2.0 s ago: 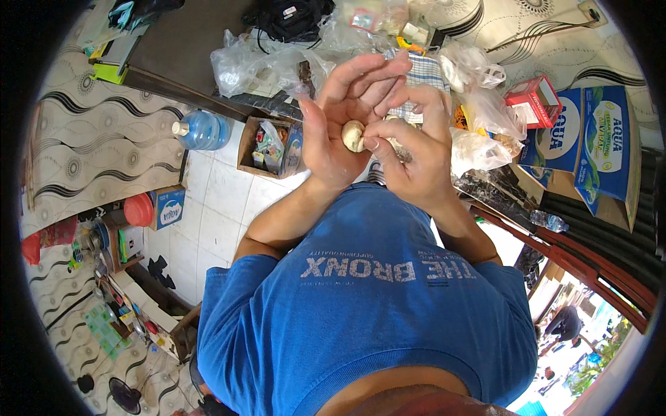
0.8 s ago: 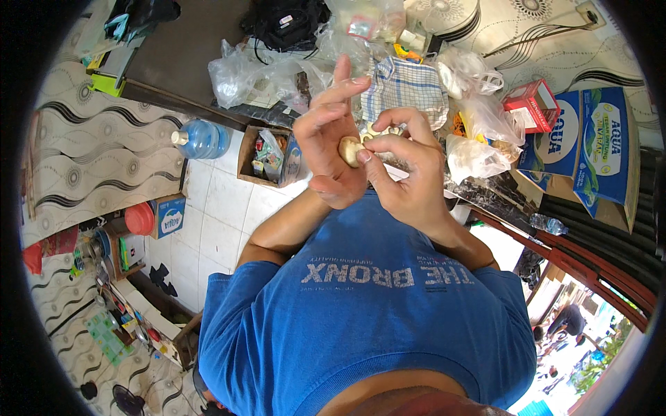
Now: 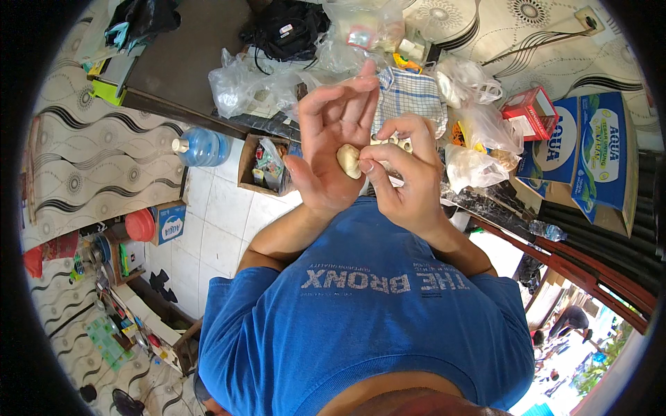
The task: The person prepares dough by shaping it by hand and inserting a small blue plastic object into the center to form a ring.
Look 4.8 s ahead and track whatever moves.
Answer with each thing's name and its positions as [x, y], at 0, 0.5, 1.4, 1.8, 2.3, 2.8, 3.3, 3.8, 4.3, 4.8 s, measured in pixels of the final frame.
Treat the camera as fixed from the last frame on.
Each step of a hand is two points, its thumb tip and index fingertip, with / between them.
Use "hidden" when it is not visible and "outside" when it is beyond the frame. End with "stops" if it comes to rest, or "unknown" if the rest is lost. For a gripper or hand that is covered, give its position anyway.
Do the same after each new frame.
pale yellow dough ball: [349, 160] [347, 151] [364, 154] [370, 154] [362, 163] [351, 157] [363, 158] [358, 160] [342, 156] [349, 163]
left hand: [268, 165]/[334, 84] [274, 115]/[340, 66] [328, 91]/[401, 87] [328, 94]/[402, 83] [282, 150]/[363, 74] [289, 108]/[365, 64] [329, 93]/[404, 88] [300, 108]/[385, 72] [274, 112]/[342, 58] [306, 101]/[381, 71]
right hand: [363, 165]/[368, 158] [361, 167]/[364, 155] [378, 162]/[374, 154] [378, 162]/[382, 156] [369, 169]/[382, 159] [371, 175]/[359, 164] [380, 162]/[380, 151] [372, 164]/[376, 148] [363, 172]/[351, 167] [372, 168]/[372, 159]

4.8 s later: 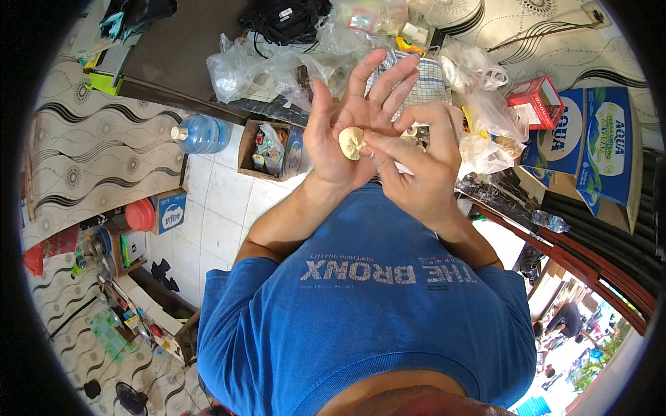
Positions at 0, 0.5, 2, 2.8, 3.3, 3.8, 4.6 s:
pale yellow dough ball: [352, 142] [363, 145] [353, 145] [353, 141] [360, 138] [368, 141] [366, 142]
left hand: [306, 79]/[385, 49] [356, 76]/[416, 87] [281, 174]/[357, 80] [279, 182]/[343, 85] [307, 76]/[383, 51] [322, 78]/[407, 63] [306, 108]/[378, 62]

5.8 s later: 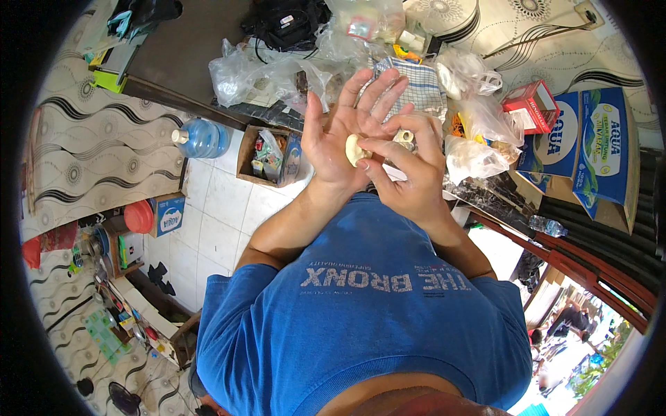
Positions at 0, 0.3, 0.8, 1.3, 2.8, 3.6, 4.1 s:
pale yellow dough ball: [356, 150] [351, 153] [341, 151] [356, 141] [358, 148] [364, 136] [358, 141]
left hand: [303, 94]/[369, 65] [301, 99]/[373, 72] [280, 112]/[355, 71] [334, 77]/[407, 79] [341, 157]/[380, 101] [338, 104]/[373, 73] [328, 90]/[381, 84]
right hand: [368, 156]/[371, 145] [361, 157]/[366, 147] [353, 154]/[357, 146] [378, 141]/[373, 131] [367, 153]/[368, 146] [374, 137]/[368, 121] [369, 135]/[368, 120]

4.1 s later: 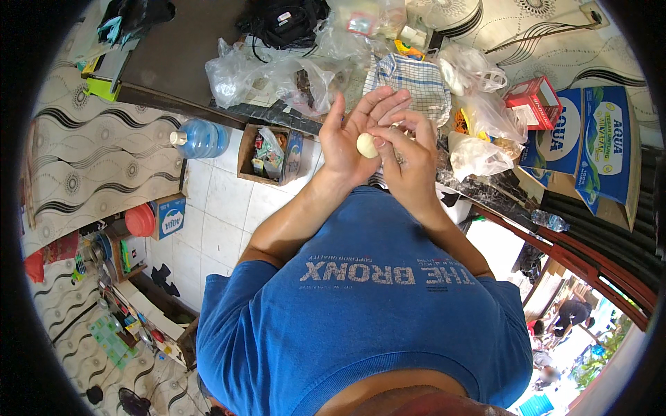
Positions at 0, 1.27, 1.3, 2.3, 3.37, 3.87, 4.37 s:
pale yellow dough ball: [367, 146] hidden hidden hidden [341, 140] hidden hidden
left hand: [335, 93]/[389, 86] [328, 96]/[406, 79] [328, 98]/[406, 80] [305, 116]/[362, 112] [297, 91]/[371, 71] [316, 94]/[387, 58] [312, 108]/[369, 60]
right hand: [378, 140]/[377, 124] [322, 198]/[302, 120] [318, 195]/[299, 118] [265, 190]/[257, 128] [404, 139]/[345, 40] [446, 147]/[351, 57] [389, 271]/[288, 181]

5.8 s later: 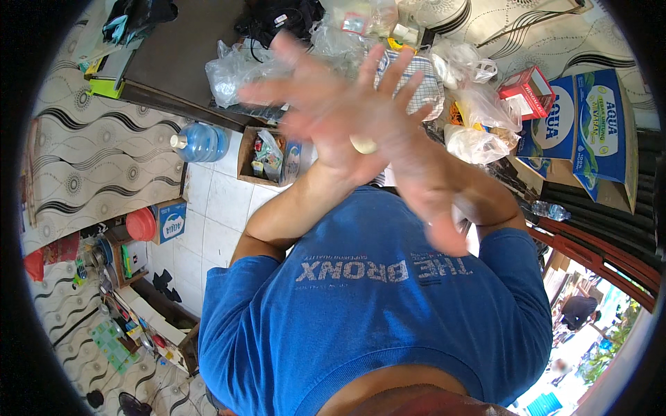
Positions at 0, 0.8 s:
pale yellow dough ball: [363, 144] [364, 118]
right hand: [519, 198]/[357, 12] [405, 274]/[263, 183]

